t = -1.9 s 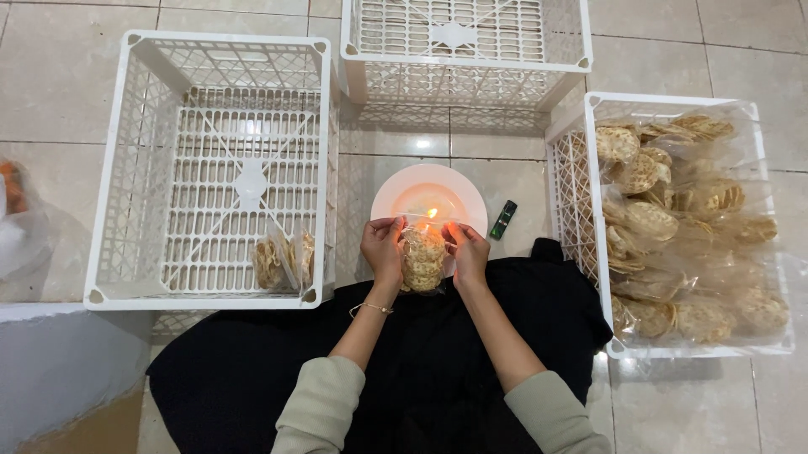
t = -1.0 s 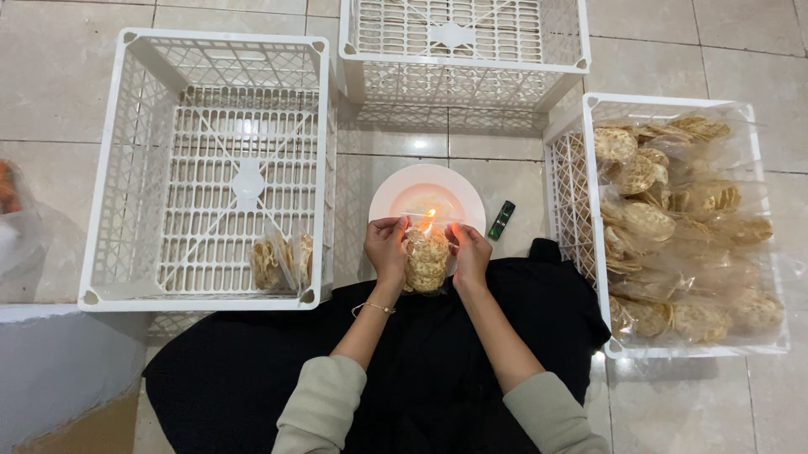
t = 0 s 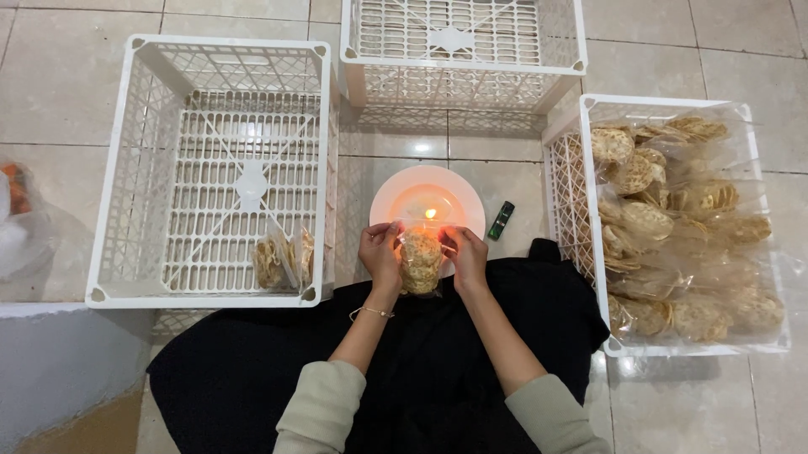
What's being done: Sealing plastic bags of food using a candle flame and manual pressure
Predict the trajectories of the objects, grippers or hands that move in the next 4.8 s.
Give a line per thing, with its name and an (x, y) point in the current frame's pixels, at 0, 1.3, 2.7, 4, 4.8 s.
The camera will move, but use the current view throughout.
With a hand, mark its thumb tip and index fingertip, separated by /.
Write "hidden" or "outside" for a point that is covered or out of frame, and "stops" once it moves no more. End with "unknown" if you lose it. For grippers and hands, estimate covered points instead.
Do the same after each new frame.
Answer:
clear plastic bag of round crackers: (422, 261) (424, 278) stops
left hand: (395, 222)/(386, 225) (405, 244)/(394, 246) (407, 247)/(397, 240) (411, 246)/(408, 242) (412, 245)/(408, 242)
right hand: (446, 228)/(444, 231) (438, 252)/(445, 222) (434, 249)/(436, 246) (448, 247)/(443, 226) (431, 246)/(433, 245)

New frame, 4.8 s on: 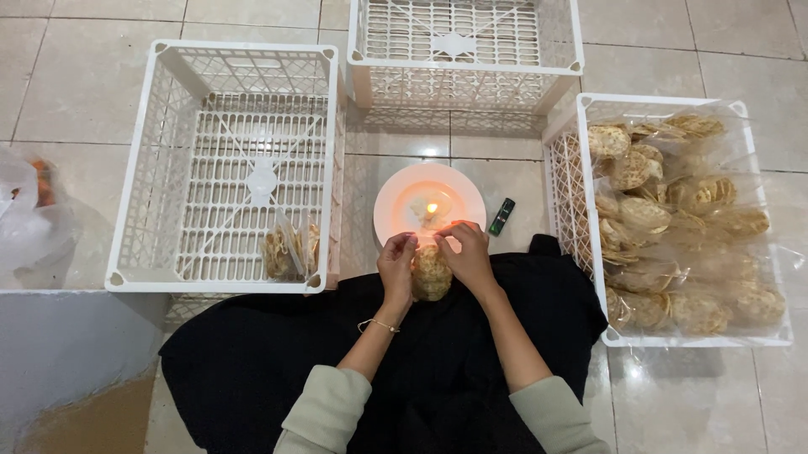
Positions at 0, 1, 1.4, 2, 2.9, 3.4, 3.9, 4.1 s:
clear plastic bag of round crackers: (431, 271) (433, 271) (430, 268) (430, 260) (431, 254) (434, 254) stops
left hand: (415, 236)/(412, 234) (418, 239)/(415, 239) (411, 235)/(408, 235) (415, 224)/(410, 224) (414, 216)/(411, 218) (418, 214)/(415, 217) stops
right hand: (434, 238)/(436, 236) (430, 239)/(435, 236) (448, 228)/(449, 222) (451, 225)/(451, 225) (451, 220)/(452, 220) (455, 219)/(455, 220) stops

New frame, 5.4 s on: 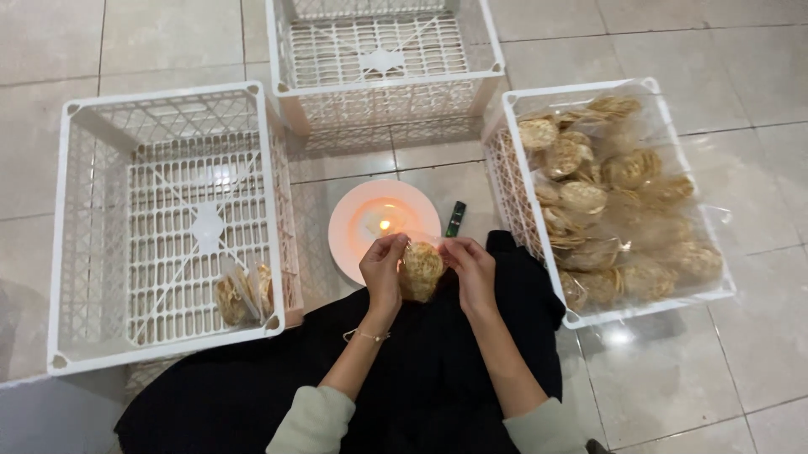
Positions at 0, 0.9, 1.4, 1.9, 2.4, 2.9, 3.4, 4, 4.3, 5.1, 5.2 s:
clear plastic bag of round crackers: (420, 270) (652, 419) outside outside outside outside outside outside (660, 453) outside outside
left hand: (405, 235)/(402, 235) (651, 386)/(648, 381) (703, 440)/(700, 440) (687, 445)/(684, 443) (679, 441)/(676, 438) (676, 437)/(673, 436) (680, 437)/(675, 435) (676, 426)/(669, 425) (674, 422)/(667, 421) (658, 424)/(652, 424) (663, 433)/(658, 433)
right hand: (446, 242)/(445, 242) (702, 423)/(714, 399) outside outside outside outside outside (693, 452)/(696, 448) (695, 447)/(692, 449) outside/(739, 451) outside/(742, 453)

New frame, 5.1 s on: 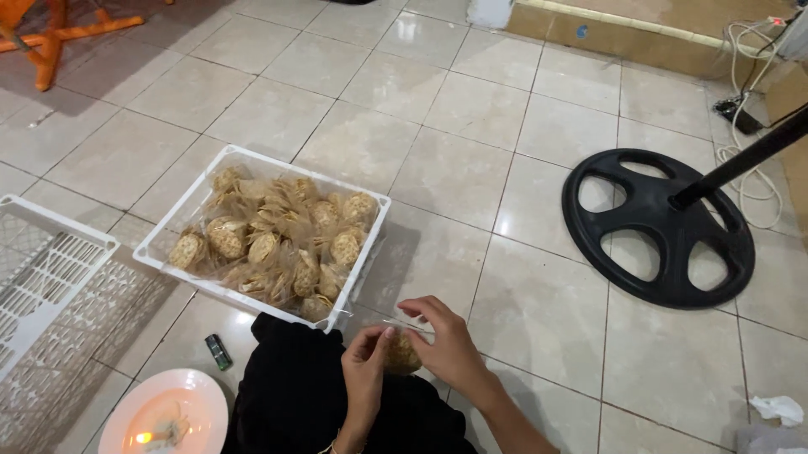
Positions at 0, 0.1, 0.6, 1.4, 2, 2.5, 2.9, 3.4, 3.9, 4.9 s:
clear plastic bag of round crackers: (401, 351) (405, 353) (409, 352) (403, 354) (390, 360) (360, 365) (300, 375) (204, 435) outside (204, 444)
left hand: (389, 331)/(391, 334) (395, 333)/(397, 334) (397, 334)/(399, 335) (385, 334)/(387, 334) (368, 335)/(373, 339) (335, 341)/(342, 344) (264, 355)/(273, 359) (153, 419)/(164, 416) (149, 453)/(159, 451) (152, 443)/(159, 441)
right hand: (405, 329)/(396, 309) (408, 328)/(395, 309) (410, 330)/(400, 309) (402, 329)/(406, 334) (391, 331)/(393, 334) (363, 332)/(366, 337) (308, 340)/(307, 341) (207, 380)/(201, 387) (183, 420)/(184, 428) (198, 400)/(200, 405)

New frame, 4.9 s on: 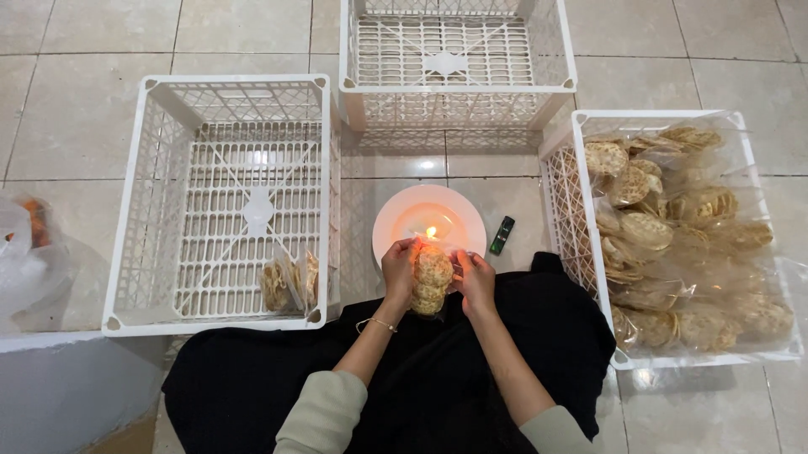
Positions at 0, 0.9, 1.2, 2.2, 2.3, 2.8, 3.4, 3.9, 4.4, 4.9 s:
clear plastic bag of round crackers: (431, 279) (435, 280) (437, 279) (442, 280) (443, 280) (445, 282) (439, 287) (444, 294) stops
left hand: (418, 238)/(417, 240) (422, 239)/(422, 239) (426, 238)/(426, 240) (431, 239)/(431, 241) (432, 238)/(432, 241) (436, 241)/(435, 242) (433, 245)/(434, 248) (445, 260)/(446, 261) stops
right hand: (458, 251)/(454, 254) (462, 250)/(457, 253) (464, 251)/(458, 254) (471, 255)/(465, 260) (472, 256)/(466, 260) (473, 259)/(470, 264) (467, 274)/(466, 279) (458, 265)/(463, 255) stops

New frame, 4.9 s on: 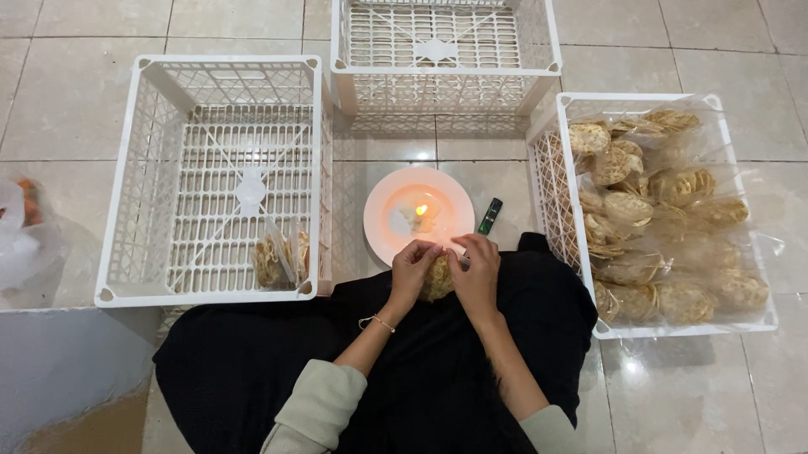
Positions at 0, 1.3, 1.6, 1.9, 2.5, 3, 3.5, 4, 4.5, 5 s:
right hand: (449, 251)/(452, 240) (460, 253)/(457, 227) (457, 253)/(456, 222) (453, 255)/(448, 230) (453, 254)/(449, 225) (454, 255)/(446, 228) (456, 246)/(449, 239) (443, 245)/(450, 230) (449, 248)/(445, 236) (453, 246)/(451, 233)

